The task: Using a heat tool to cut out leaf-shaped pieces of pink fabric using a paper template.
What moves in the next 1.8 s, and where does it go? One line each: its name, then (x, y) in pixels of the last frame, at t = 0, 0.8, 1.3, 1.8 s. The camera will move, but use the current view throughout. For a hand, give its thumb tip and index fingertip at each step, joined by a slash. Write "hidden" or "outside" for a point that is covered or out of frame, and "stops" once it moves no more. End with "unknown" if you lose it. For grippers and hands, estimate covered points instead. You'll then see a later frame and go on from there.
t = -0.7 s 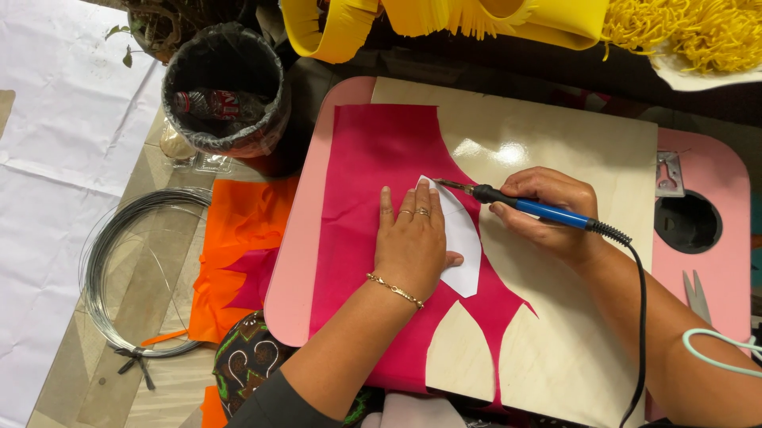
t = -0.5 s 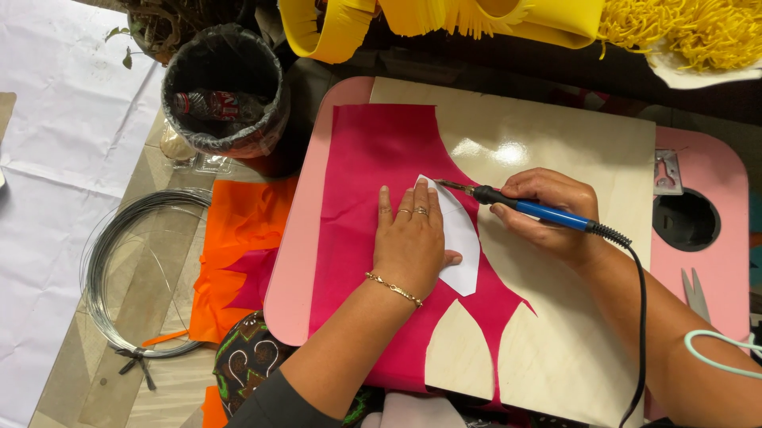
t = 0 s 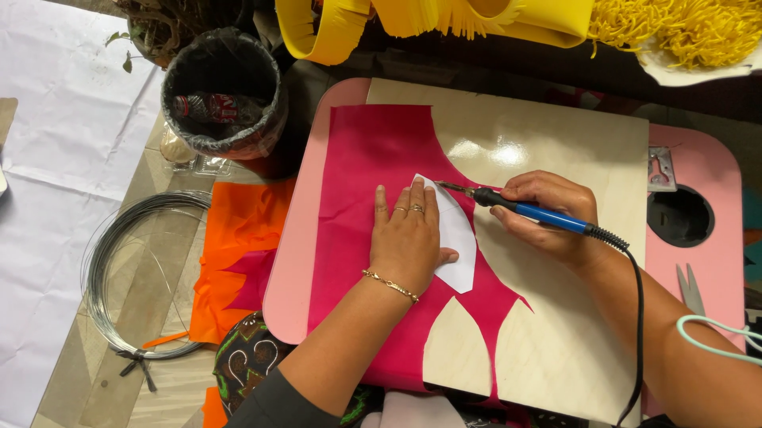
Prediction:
blue-handled soldering iron: (533, 210) (539, 220) (545, 230) (548, 238)
right hand: (495, 209)/(501, 198) (505, 218)/(511, 205) (510, 223)/(517, 214) (512, 229)/(519, 220)

